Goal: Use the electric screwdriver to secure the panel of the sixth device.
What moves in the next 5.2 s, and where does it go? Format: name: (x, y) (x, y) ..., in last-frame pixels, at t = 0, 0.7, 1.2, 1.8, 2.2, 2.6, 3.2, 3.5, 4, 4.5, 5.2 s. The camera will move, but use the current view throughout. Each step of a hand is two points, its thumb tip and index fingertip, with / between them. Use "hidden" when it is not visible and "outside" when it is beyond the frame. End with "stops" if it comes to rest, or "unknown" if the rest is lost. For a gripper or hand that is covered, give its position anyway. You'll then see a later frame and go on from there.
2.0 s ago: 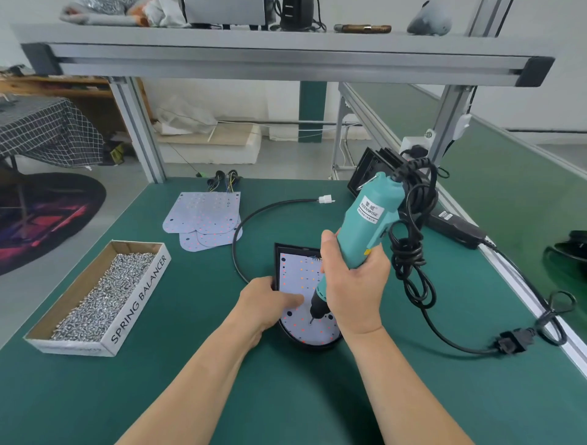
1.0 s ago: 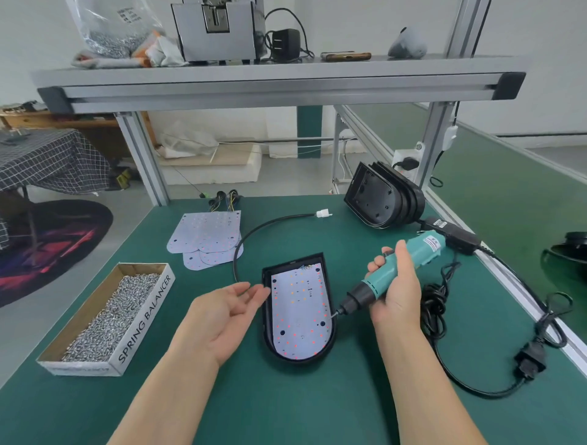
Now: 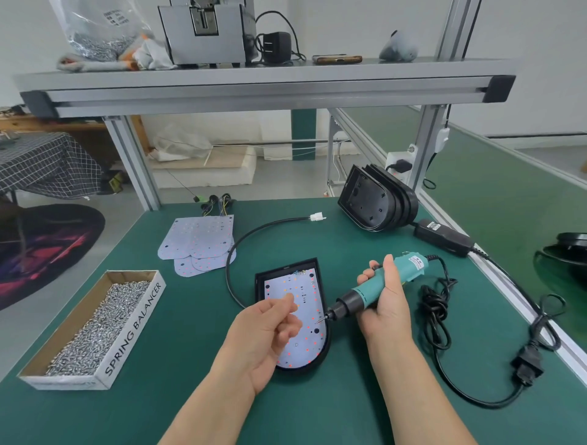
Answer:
teal electric screwdriver: (379, 285) (378, 285) (398, 263) (412, 259) (406, 262) (387, 230) (286, 198) (259, 196) (263, 197) (265, 200) (405, 248)
small silver screw: hidden hidden (306, 306) (311, 312) (312, 310) (304, 298) (286, 283) (275, 284) (276, 285) hidden hidden
left hand: (290, 297)/(293, 310) (288, 316)/(298, 312) (303, 315)/(305, 312) (310, 322)/(306, 315) (311, 318)/(308, 314) (276, 298)/(244, 290) (289, 307)/(280, 313) (288, 305)/(279, 306) (289, 303)/(287, 307) (287, 307)/(285, 308) (281, 301)/(265, 309)
right hand: (381, 253)/(374, 263) (384, 250)/(376, 261) (398, 229)/(396, 237) (409, 227)/(412, 240) (407, 230)/(410, 243) (385, 208)/(392, 223) (308, 193)/(317, 207) (289, 195)/(301, 209) (288, 197)/(299, 209) (280, 202)/(291, 216) (400, 228)/(409, 240)

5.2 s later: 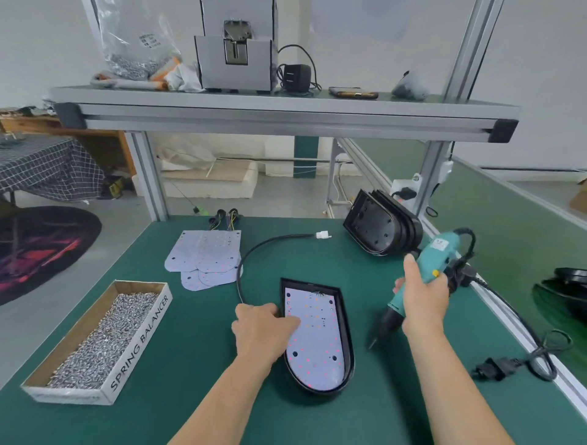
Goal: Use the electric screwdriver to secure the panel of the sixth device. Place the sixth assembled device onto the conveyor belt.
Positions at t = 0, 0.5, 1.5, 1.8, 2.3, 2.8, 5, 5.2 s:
teal electric screwdriver: (421, 278) (410, 303) stops
black casing with fitted LED panel: (315, 336) (307, 320) (330, 319) (318, 300) (291, 269) (354, 283) outside outside
left hand: (289, 322)/(274, 329) (285, 311)/(280, 305) (305, 295)/(315, 297) (288, 279)/(298, 279) (270, 257)/(270, 248) (308, 267)/(319, 281) (304, 321)/(301, 314) (295, 319)/(301, 319)
right hand: (409, 255)/(416, 267) (396, 296)/(432, 283) (372, 254)/(371, 240) (394, 261)/(414, 255) (343, 275)/(319, 272) (368, 298)/(366, 296) outside outside

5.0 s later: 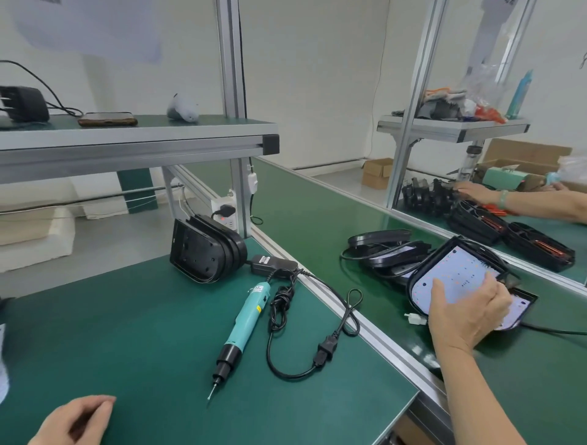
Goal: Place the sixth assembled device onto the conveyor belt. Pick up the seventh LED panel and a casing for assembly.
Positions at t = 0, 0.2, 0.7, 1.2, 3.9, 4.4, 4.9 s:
black casing with fitted LED panel: (457, 283) (455, 274) (444, 279) (444, 279) hidden hidden hidden
black plastic casing: (194, 251) (194, 251) (194, 251) (190, 251) hidden (77, 415) (66, 427)
left hand: (123, 410)/(121, 401) (114, 413)/(120, 409) (118, 414)/(124, 408) (112, 406)/(100, 419) unknown
right hand: (437, 283)/(487, 277) (392, 272)/(429, 258) (272, 255)/(287, 236) (205, 246)/(218, 235) unknown

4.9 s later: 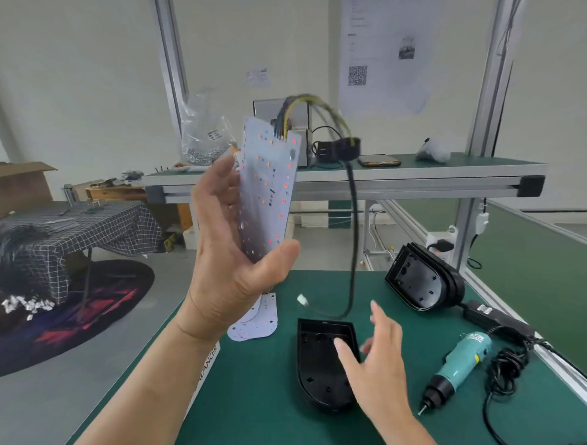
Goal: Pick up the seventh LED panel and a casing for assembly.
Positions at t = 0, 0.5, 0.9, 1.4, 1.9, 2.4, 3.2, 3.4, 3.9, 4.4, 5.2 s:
black plastic casing: (327, 364) (327, 364) (327, 364) (351, 361) (352, 328) (328, 311) (318, 309) (335, 329) (326, 323) (343, 339) (341, 324)
white LED panel with cable: (267, 191) (240, 212) (286, 321) (317, 361) (312, 344) (288, 319) (273, 317) (286, 339) (281, 335) (295, 350) (315, 357)
left hand: (292, 237)/(239, 163) (236, 178)/(251, 204) (275, 313)/(280, 311) (306, 344)/(313, 338) (302, 319)/(313, 313) (276, 295)/(293, 286) (262, 293)/(280, 282) (279, 313)/(292, 298) (270, 309)/(286, 298) (287, 321)/(299, 309) (315, 335)/(330, 329)
right hand: (335, 341)/(370, 300) (354, 294)/(344, 290) (360, 287)/(355, 292) (347, 290)/(345, 294) (359, 242)/(358, 246) (377, 261)/(363, 249) (411, 347)/(402, 344) (371, 221)/(360, 223) (329, 240)/(322, 227) (330, 290)/(337, 289) (344, 296)/(356, 288)

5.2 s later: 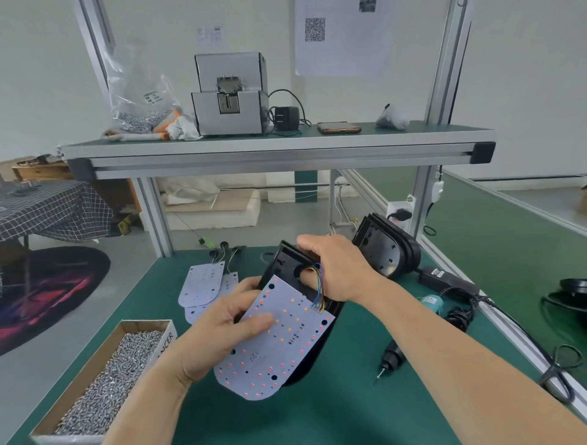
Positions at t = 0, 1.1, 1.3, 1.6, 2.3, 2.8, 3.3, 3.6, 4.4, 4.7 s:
black plastic casing: (298, 303) (314, 322) (296, 318) (287, 321) (279, 336) (274, 351) (275, 342) (275, 344) (251, 357) (239, 369)
white LED panel with cable: (273, 338) (278, 345) (267, 338) (269, 335) (278, 337) (274, 351) (272, 343) (272, 343) (248, 355) hidden
left hand: (272, 315)/(288, 307) (284, 324)/(299, 318) (265, 317)/(272, 313) (268, 309)/(267, 312) (261, 300)/(269, 294) (267, 312)/(267, 292) (268, 309)/(258, 290) (265, 306)/(261, 291) (234, 323)/(237, 306) (211, 316)/(244, 312)
right hand: (304, 271)/(315, 263) (312, 286)/(300, 283) (307, 291)/(288, 264) (300, 300)/(318, 277) (329, 259)/(324, 269) (300, 302)/(298, 316) (297, 295)/(293, 316) (298, 296)/(302, 328) (303, 324)/(313, 334) (283, 321)/(303, 343)

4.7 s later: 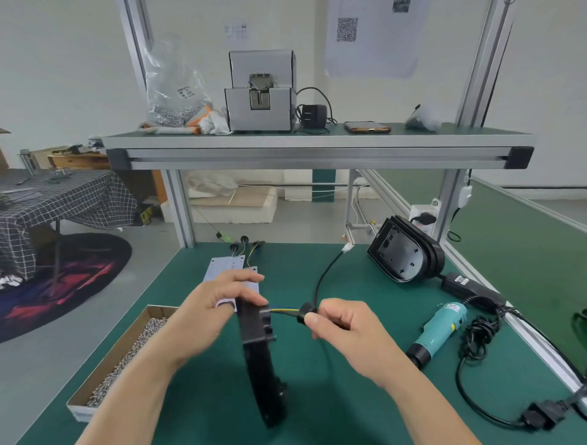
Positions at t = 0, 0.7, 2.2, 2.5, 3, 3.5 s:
black plastic casing: (260, 360) (267, 377) (267, 381) (272, 380) (276, 359) (274, 366)
left hand: (235, 306)/(268, 305) (308, 318)/(310, 317) (298, 326)/(301, 329) (303, 325)/(304, 325) (262, 295)/(264, 254) (278, 319)/(293, 287)
right hand: (306, 316)/(325, 339) (308, 313)/(330, 328) (333, 310)/(353, 332) (341, 313)/(352, 330) (304, 313)/(309, 340) (311, 308)/(301, 312)

